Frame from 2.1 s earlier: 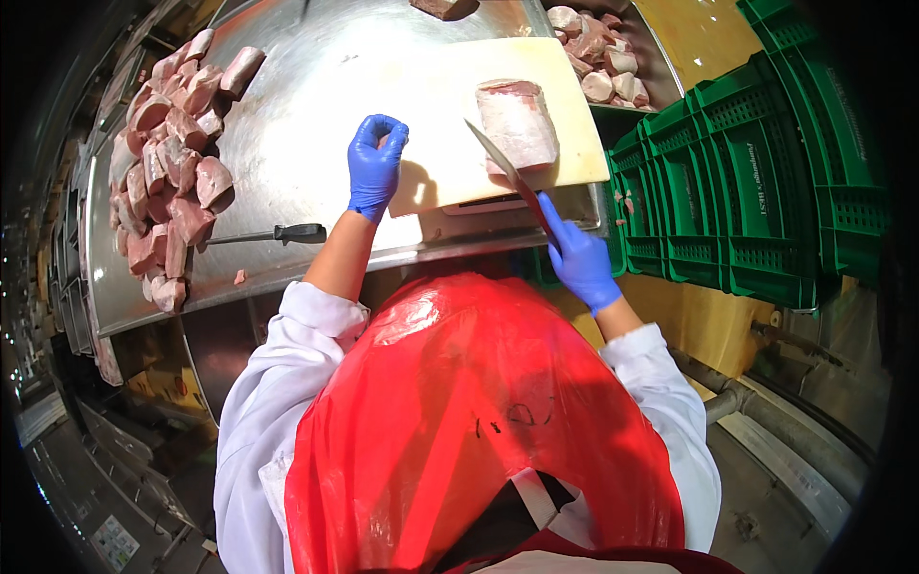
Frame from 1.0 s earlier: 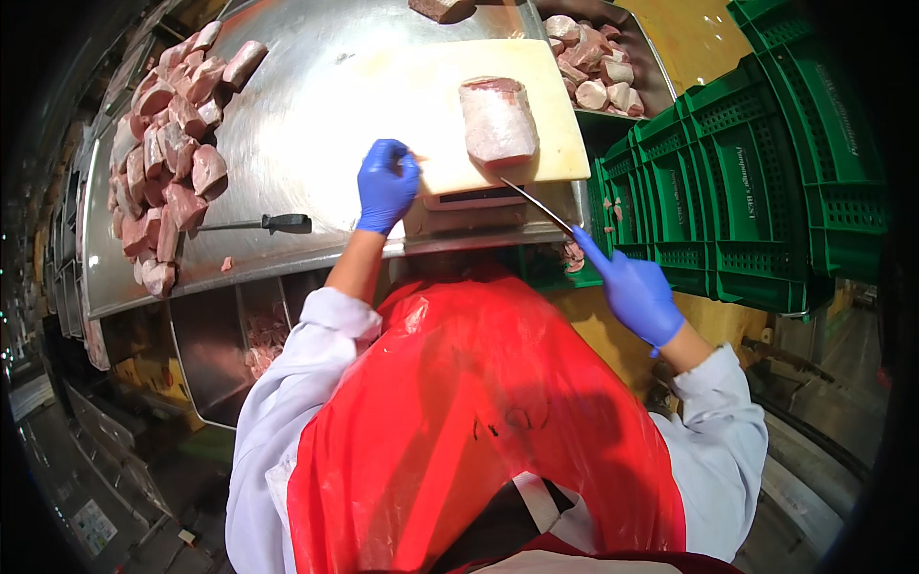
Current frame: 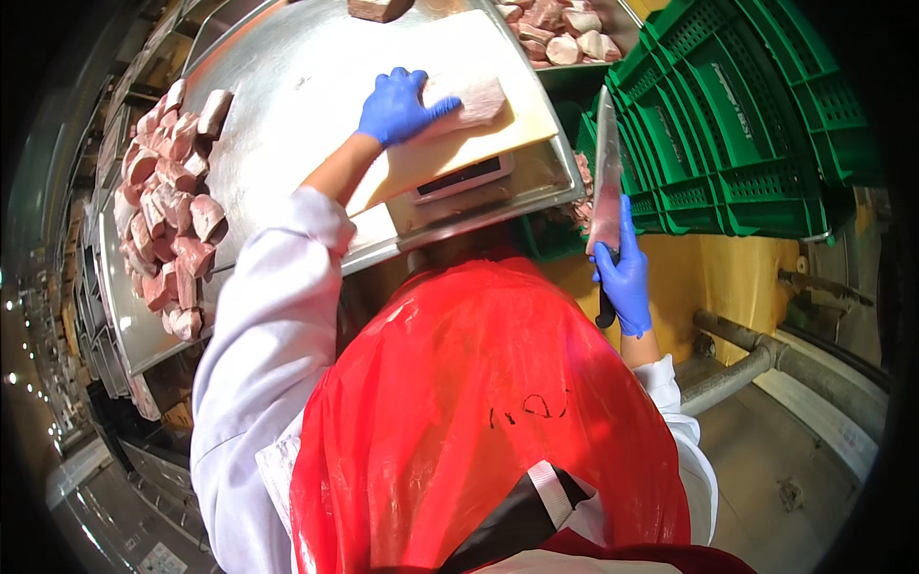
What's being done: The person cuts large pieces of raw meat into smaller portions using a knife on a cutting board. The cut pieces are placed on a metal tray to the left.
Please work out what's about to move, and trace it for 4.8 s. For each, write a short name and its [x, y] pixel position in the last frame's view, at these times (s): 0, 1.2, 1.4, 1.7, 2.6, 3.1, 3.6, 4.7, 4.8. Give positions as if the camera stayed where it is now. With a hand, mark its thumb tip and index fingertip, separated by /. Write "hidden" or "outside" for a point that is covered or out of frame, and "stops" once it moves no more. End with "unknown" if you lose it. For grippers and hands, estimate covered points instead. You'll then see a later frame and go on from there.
large kitchen knife: [606, 208] [437, 118] [427, 135] [545, 172] [407, 126] [410, 153] [420, 192] [641, 235] [635, 230]
raw pork loin chunk: [457, 106] [438, 100] stops
small pink meat trimmings: hidden hidden hidden [364, 144] hidden hidden [407, 108] [565, 87] [576, 86]
left hand: [455, 108]/[425, 79] [413, 148]/[408, 152] [414, 148]/[409, 151] [354, 145]/[352, 150] [334, 77]/[337, 77] [411, 103]/[416, 100] [394, 104]/[393, 101] [605, 27]/[605, 26] [579, 51]/[562, 44]
right hand: [599, 246]/[623, 199] [480, 154]/[449, 109] [494, 159]/[444, 131] [611, 205]/[561, 165] [405, 156]/[426, 111] [399, 176]/[431, 124] [417, 267]/[421, 205] [630, 265]/[661, 230] [629, 260]/[658, 225]

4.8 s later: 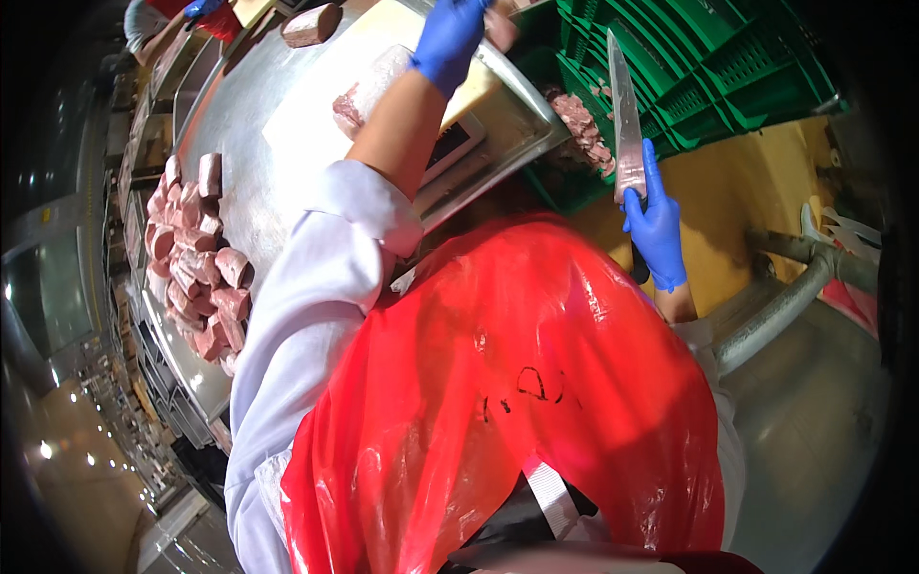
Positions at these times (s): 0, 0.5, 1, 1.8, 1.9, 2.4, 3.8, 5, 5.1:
large kitchen knife: [629, 158] [619, 154] [614, 141] [386, 127] [359, 126] [426, 147] [527, 83] [354, 72] [337, 87]
pink raw pork loin chunk: [233, 267] [233, 267] [233, 267] [244, 247] [245, 266] [257, 191] [369, 100] stops
left hand: outside [403, 89]/[360, 37] outside [251, 237]/[237, 258] [245, 236]/[240, 249] [265, 192]/[248, 162] [322, 100]/[277, 71] [236, 140]/[208, 152] [234, 147]/[208, 160]
right hand: [632, 193]/[652, 145] [623, 184]/[635, 138] [619, 176]/[629, 130] [397, 162]/[390, 102] [379, 173]/[373, 112] [438, 192]/[435, 130] [536, 129]/[540, 88] [372, 86]/[341, 43] [365, 100]/[329, 71]

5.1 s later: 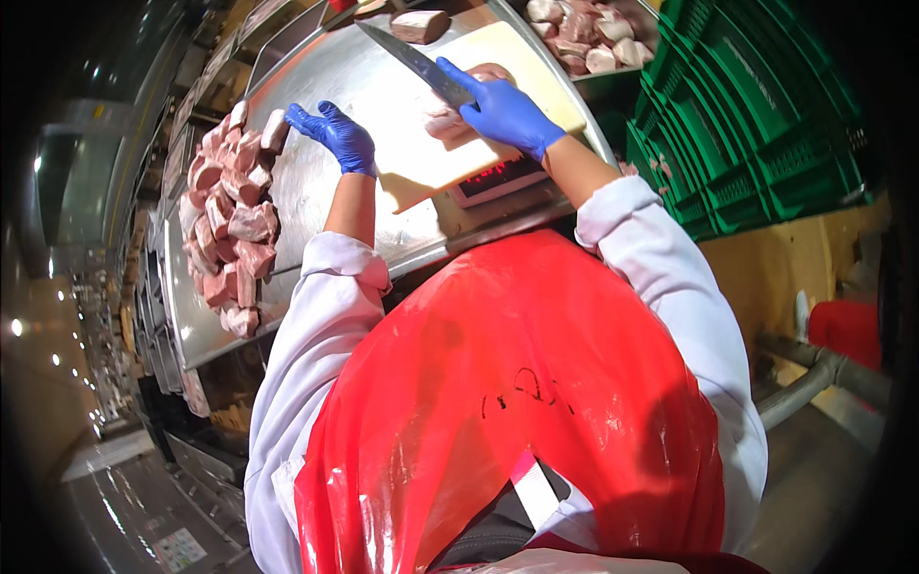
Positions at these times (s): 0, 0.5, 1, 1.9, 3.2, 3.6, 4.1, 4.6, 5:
large kitchen knife: [439, 82] [479, 133] [490, 99] [563, 120] [498, 167] [484, 193] [465, 169] [554, 212] [619, 221]
small fatty meat trimmings: hidden hidden hidden [380, 83] hidden hidden [454, 140] hidden hidden
left hand: [322, 103]/[290, 108] [320, 151]/[303, 147] [443, 134]/[440, 142] [378, 85]/[386, 84] [452, 151]/[447, 147] [450, 150]/[448, 150] [448, 147]/[446, 146] [437, 147]/[430, 139] [490, 241]/[495, 230]
right hand: [461, 101]/[436, 64] [546, 155]/[490, 125] [527, 132]/[490, 79] [581, 164]/[573, 102] [518, 227]/[506, 171] [515, 259]/[490, 201] [494, 228]/[471, 173] [553, 273]/[571, 204] [609, 268]/[641, 214]

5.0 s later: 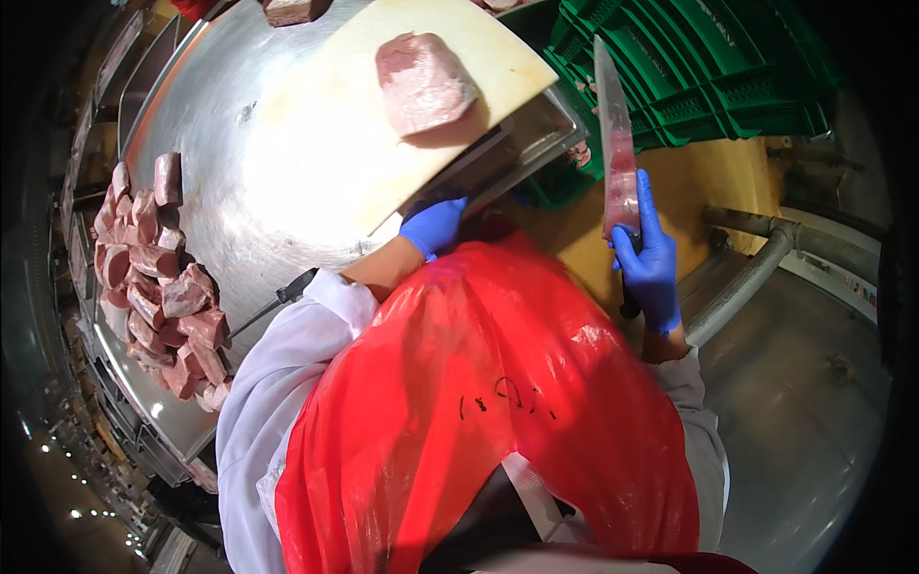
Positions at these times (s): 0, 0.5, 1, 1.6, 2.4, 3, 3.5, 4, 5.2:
large kitchen knife: [620, 184] [654, 183] [669, 190] [653, 157] [591, 126] [322, 187] [314, 207] [311, 288] [157, 241]
black-handled honing steel: [264, 311] [264, 311] [264, 311] [264, 311] [264, 311] [264, 311] [274, 264] [264, 285] [195, 346]
pink raw pork loin chunk: [425, 86] [425, 86] [425, 86] [400, 81] hidden hidden hidden hidden hidden
left hand: [461, 220]/[460, 206] [500, 170]/[493, 166] [602, 86]/[575, 60] [388, 61]/[375, 48] [314, 31]/[284, 5] [249, 323]/[249, 324] [331, 235]/[327, 234] [306, 303]/[316, 308] [239, 367]/[231, 361]
right hand: [621, 232]/[641, 173] [653, 221]/[671, 175] [666, 228]/[685, 184] [653, 197]/[671, 151] [597, 166]/[603, 112] [346, 224]/[322, 160] [338, 241]/[326, 211] [339, 291]/[302, 269] [179, 256]/[189, 256]

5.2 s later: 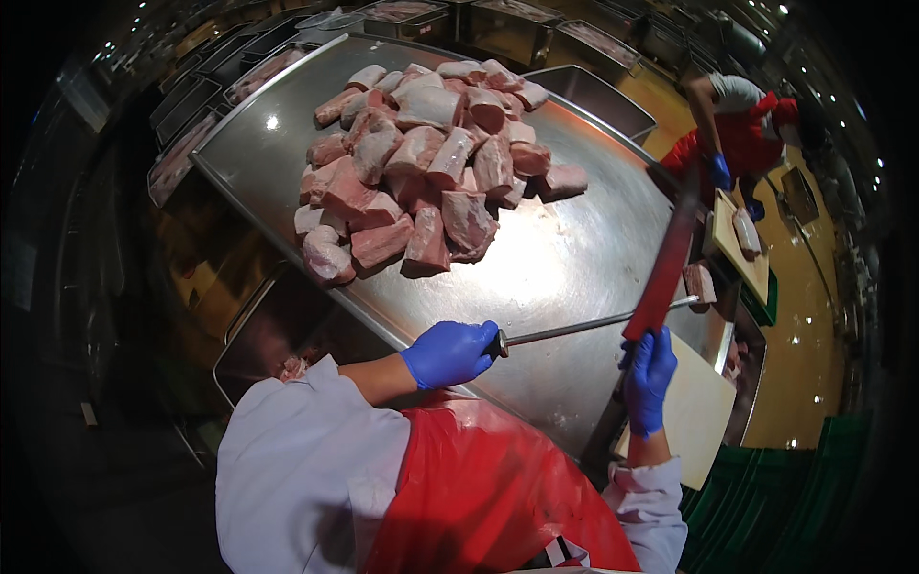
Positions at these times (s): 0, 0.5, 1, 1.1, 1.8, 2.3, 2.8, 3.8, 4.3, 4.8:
large kitchen knife: [655, 301] [615, 367] [650, 365] [657, 325] [665, 381] [672, 435] [690, 528] [694, 476] [681, 428] [688, 500]
black-handled honing steel: [553, 333] [565, 406] [499, 318] [500, 318] [508, 320] stops
large fat-capped pork loin chunk: [428, 106] [428, 106] [428, 106] [428, 106] [443, 98] [485, 154] [684, 414] [694, 437] stops
left hand: [488, 356]/[487, 340] [488, 405]/[492, 386] [469, 341]/[463, 330] [473, 344]/[465, 333] [446, 127]/[456, 86] [487, 146]/[495, 139] [684, 430]/[706, 393] [665, 399]/[662, 346] [649, 377]/[638, 342] [669, 429]/[657, 414]
right hand: [646, 332]/[637, 334] [608, 397]/[606, 402] [643, 384]/[636, 389] [659, 330]/[650, 337] [653, 399]/[648, 397] [660, 447]/[654, 439] [668, 539]/[671, 529] [687, 484]/[685, 478] [674, 449]/[690, 420] [676, 530]/[698, 503]

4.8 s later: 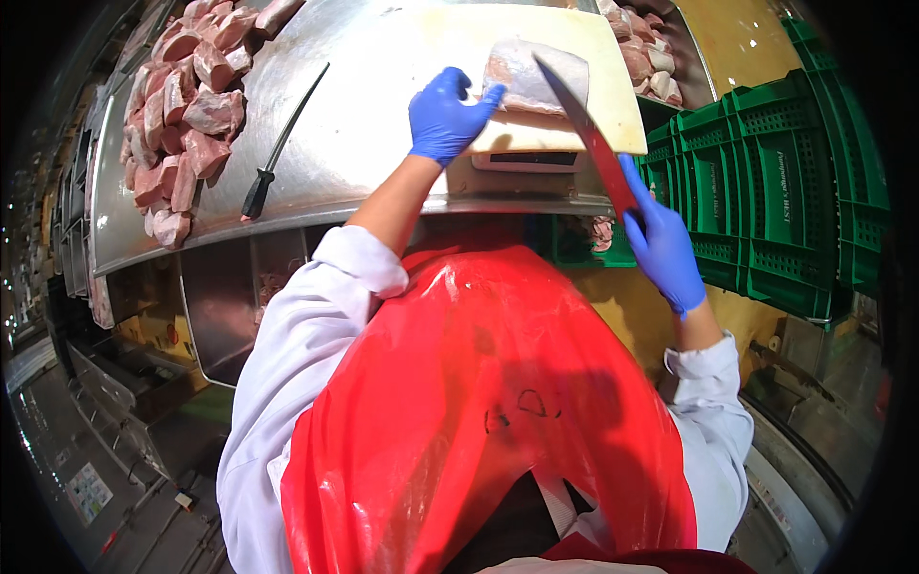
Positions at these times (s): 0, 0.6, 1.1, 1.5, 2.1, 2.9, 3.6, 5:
large kitchen knife: [605, 161] [521, 116] [602, 181] [626, 202] [644, 223] [543, 92] [526, 105] [573, 141]
small pink meat scrap: hidden hidden [566, 159] [566, 159] hidden hidden [421, 60] [370, 23]
left hand: [495, 91]/[465, 88] [469, 107]/[462, 109] [534, 131]/[517, 113] [534, 160]/[539, 144] [541, 213]/[539, 212] [424, 18]/[422, 18] [425, 66]/[421, 63] [405, 47]/[416, 43]
right hand: [629, 217]/[623, 157] [574, 167]/[535, 115] [650, 232]/[622, 181] [653, 246]/[644, 192] [634, 257]/[661, 221] [565, 143]/[563, 90] [570, 161]/[545, 108] [577, 188]/[592, 127]

